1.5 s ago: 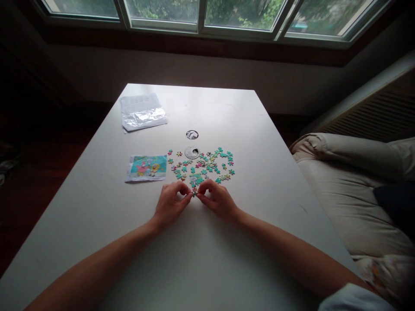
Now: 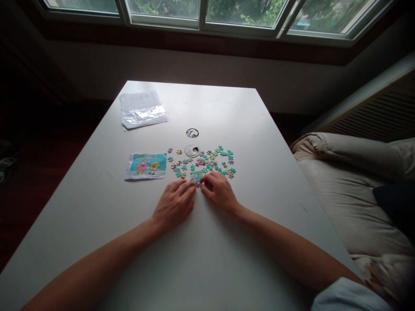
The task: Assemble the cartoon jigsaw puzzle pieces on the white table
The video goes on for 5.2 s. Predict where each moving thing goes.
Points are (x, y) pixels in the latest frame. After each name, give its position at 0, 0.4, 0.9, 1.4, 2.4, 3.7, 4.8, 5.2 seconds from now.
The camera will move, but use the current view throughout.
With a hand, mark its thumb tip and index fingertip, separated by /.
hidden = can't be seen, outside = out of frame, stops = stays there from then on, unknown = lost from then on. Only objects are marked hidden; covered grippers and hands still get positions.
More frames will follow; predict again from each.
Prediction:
left hand: (192, 201)/(199, 189) (191, 202)/(198, 190) (191, 200)/(198, 192) (191, 200)/(197, 193) (190, 199)/(197, 191) (190, 193)/(193, 195) stops
right hand: (202, 185)/(201, 184) (206, 184)/(203, 184) (207, 184)/(202, 184) (204, 187)/(200, 183) (199, 188)/(197, 185) (205, 197)/(200, 197) (197, 198)/(195, 196) (197, 195)/(199, 194)

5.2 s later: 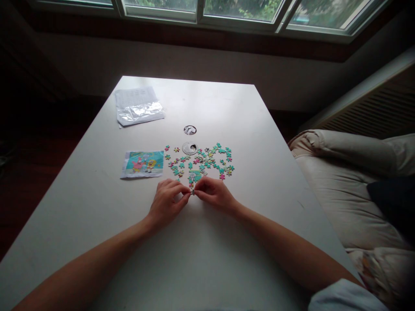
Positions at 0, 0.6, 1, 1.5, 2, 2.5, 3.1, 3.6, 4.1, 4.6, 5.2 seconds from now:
teal and pink puzzle piece: (193, 193) (191, 191) (191, 192) (186, 187) (186, 183) (186, 183) (186, 184) (186, 184) (184, 185) (185, 184) (187, 185)
left hand: (190, 194)/(190, 194) (190, 193)/(189, 195) (189, 193)/(188, 194) (184, 190)/(187, 187) (184, 184)/(185, 185) (184, 185)/(184, 186) (184, 187)/(186, 184) (184, 187)/(186, 183) (180, 186)/(184, 183) (182, 188)/(184, 185) (185, 189)/(187, 184)
right hand: (194, 192)/(196, 192) (194, 191)/(192, 187) (194, 191)/(192, 190) (200, 183)/(198, 182) (197, 184)/(194, 177) (197, 185)/(194, 180) unknown

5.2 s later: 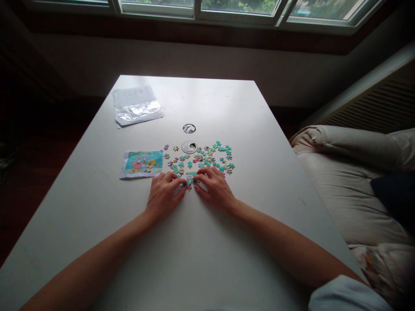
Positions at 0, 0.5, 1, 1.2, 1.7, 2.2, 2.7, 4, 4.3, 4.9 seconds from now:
right hand: (196, 185)/(194, 180) (191, 190)/(191, 178) (191, 189)/(190, 179) (192, 189)/(191, 179) (194, 187)/(191, 182) (191, 191)/(193, 191) (195, 185)/(195, 187) (196, 184)/(195, 185) (194, 185)/(193, 182) (193, 189)/(193, 189)

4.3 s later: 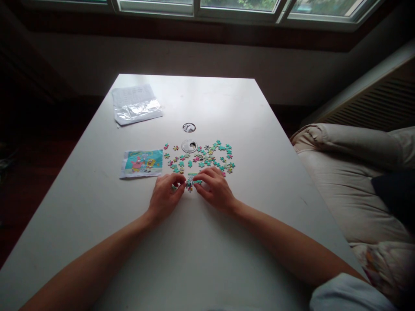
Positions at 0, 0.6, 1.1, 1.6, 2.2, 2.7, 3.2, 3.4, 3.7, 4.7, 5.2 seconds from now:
teal and pink puzzle piece: (188, 184) (190, 185) (190, 189) (189, 187) (190, 186) (187, 184) (187, 186) (188, 185) (187, 184) (191, 195) (191, 195)
left hand: (184, 184)/(185, 183) (186, 189)/(188, 185) (191, 191)/(188, 193) (187, 187)/(186, 189) (188, 187)/(188, 188) (184, 185)/(184, 188) (184, 186)/(184, 190) (185, 186)/(185, 188) (184, 185)/(185, 187) (188, 194)/(186, 199) (187, 193)/(184, 197)
right hand: (195, 184)/(193, 182) (193, 189)/(193, 188) (191, 189)/(193, 189) (193, 188)/(193, 189) (193, 185)/(194, 188) (197, 180)/(197, 184) (198, 181)/(197, 184) (197, 181)/(196, 183) (196, 183)/(196, 185) (196, 196)/(196, 196) (195, 196)/(197, 195)

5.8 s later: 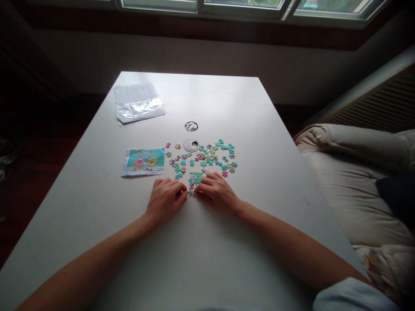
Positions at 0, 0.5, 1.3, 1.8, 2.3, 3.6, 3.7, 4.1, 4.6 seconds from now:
left hand: (187, 192)/(185, 194) (187, 192)/(186, 193) (187, 193)/(190, 193) (188, 194)/(190, 193) (187, 192)/(188, 193) (193, 201)/(190, 202) (193, 201)/(190, 202) (192, 199)/(190, 200) (191, 199)/(191, 198)
right hand: (195, 193)/(198, 193) (196, 193)/(198, 193) (196, 194)/(194, 192) (197, 193)/(194, 191) (207, 177)/(205, 179) (203, 183)/(197, 180) (203, 183)/(197, 181) (207, 178)/(202, 175) (209, 173)/(206, 175)

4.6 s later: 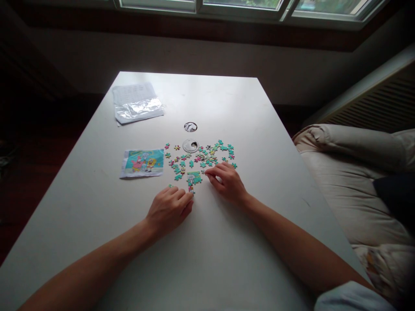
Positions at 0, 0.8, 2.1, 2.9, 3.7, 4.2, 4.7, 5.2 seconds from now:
green patterned puzzle piece: (168, 155) (168, 155) (168, 155) (168, 163) (165, 179) (164, 182) (178, 184) (196, 184)
left hand: (191, 201)/(191, 200) (191, 201)/(193, 196) (167, 156)/(169, 153) (168, 164)/(166, 163) (164, 182)/(166, 179) (163, 184)/(164, 181) (175, 183)/(177, 184) (195, 182)/(194, 183)
right hand: (209, 175)/(206, 176) (209, 175)/(206, 176) (207, 177)/(204, 179) (207, 176)/(204, 178) (207, 177)/(204, 178) (207, 177)/(204, 179) (204, 180)/(201, 183) (198, 185)/(199, 188)

